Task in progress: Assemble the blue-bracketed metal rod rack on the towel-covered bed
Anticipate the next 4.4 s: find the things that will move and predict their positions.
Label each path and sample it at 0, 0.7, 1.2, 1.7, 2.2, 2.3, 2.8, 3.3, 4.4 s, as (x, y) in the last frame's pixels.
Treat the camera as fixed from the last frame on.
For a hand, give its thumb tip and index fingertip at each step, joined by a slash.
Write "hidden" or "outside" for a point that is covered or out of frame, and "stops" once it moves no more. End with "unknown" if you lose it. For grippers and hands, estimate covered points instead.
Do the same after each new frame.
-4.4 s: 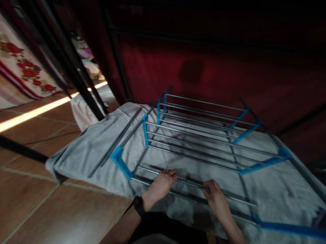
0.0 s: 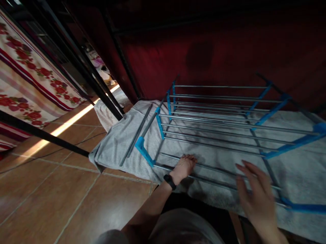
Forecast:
silver metal rod: (211, 169) (207, 165) (211, 163) (215, 169) (215, 169) (216, 170) (216, 173) (215, 174) (210, 173)
left hand: (194, 165)/(196, 165) (195, 161)/(197, 162) (194, 162)/(195, 161) (194, 164)/(195, 163) (197, 165)/(197, 163) (197, 165)/(197, 163) (196, 169)/(198, 167) (198, 172)/(200, 169) (199, 171)/(203, 171)
right hand: (239, 182)/(237, 171) (221, 186)/(217, 179) (251, 179)/(247, 175) (272, 185)/(264, 185) (273, 187)/(265, 186) (273, 186)/(266, 186) (276, 189)/(266, 188) (298, 210)/(295, 208) (308, 215)/outside

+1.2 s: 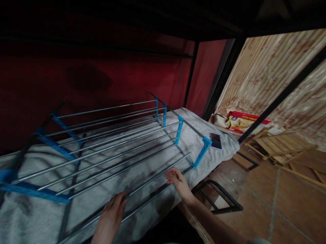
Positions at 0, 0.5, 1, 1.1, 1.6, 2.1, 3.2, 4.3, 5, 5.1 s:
silver metal rod: (144, 184) (145, 189) (146, 189) (146, 189) (147, 193) (148, 193) (144, 197) (138, 204) stops
metal rod rack with blue brackets: (127, 146) (127, 146) (127, 146) (127, 146) (127, 146) (127, 146) (127, 152) (126, 159) stops
left hand: (124, 201)/(127, 197) (126, 203)/(128, 199) (128, 202)/(129, 198) (128, 202)/(130, 198) (127, 209)/(131, 202) (130, 211)/(132, 203) (131, 208)/(137, 201) outside outside outside
right hand: (169, 174)/(168, 172) (178, 169)/(177, 171) (179, 169)/(178, 171) (179, 169)/(179, 171) (180, 170)/(179, 172) (194, 171)/(195, 170) (198, 170)/(203, 159) (147, 206)/(138, 205) (144, 209)/(138, 205) (139, 213)/(131, 208)

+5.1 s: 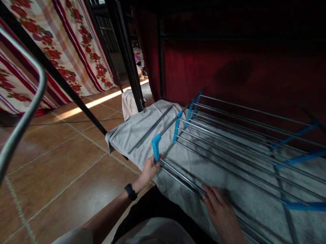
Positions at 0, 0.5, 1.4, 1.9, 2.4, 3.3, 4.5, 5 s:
silver metal rod: (206, 194) (204, 193) (199, 191) (201, 191) stops
left hand: (160, 161)/(162, 158) (159, 162)/(161, 157) (159, 164)/(162, 162) (159, 164)/(162, 161) (160, 165)/(163, 162) (160, 170)/(163, 164) unknown
right hand: (205, 199)/(201, 187) (173, 172)/(168, 164) (163, 164)/(161, 164) (162, 164)/(160, 163) (162, 164)/(159, 162) (163, 166)/(161, 156) (178, 181)/(174, 174) (178, 182)/(173, 175)

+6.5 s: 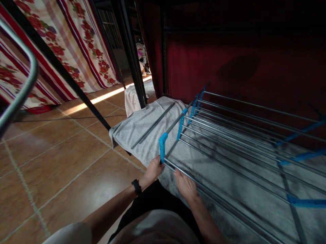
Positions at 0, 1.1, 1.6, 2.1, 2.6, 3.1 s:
metal rod rack with blue brackets: (225, 150) (227, 142) (232, 143) stops

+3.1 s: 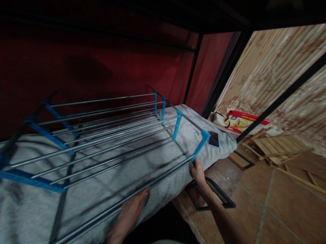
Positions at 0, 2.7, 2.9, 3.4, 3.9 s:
metal rod rack with blue brackets: (125, 140) (129, 146) (124, 141) (126, 138) (126, 138)
left hand: (144, 194)/(149, 186) (139, 208)/(147, 193) (142, 192)/(150, 180) (146, 187)/(152, 178) (146, 187)/(152, 178)
right hand: (191, 164)/(190, 159) (189, 167)/(190, 167) (192, 162)/(193, 156) (192, 158)/(193, 152) (193, 157)/(192, 153)

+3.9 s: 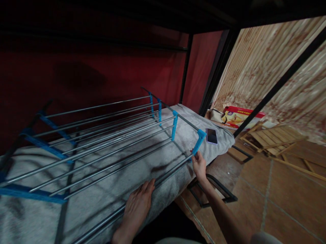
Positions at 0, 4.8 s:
silver metal rod: (148, 186) (135, 197)
metal rod rack with blue brackets: (125, 142) (118, 151)
left hand: (149, 189)/(154, 180) (130, 207)/(136, 195)

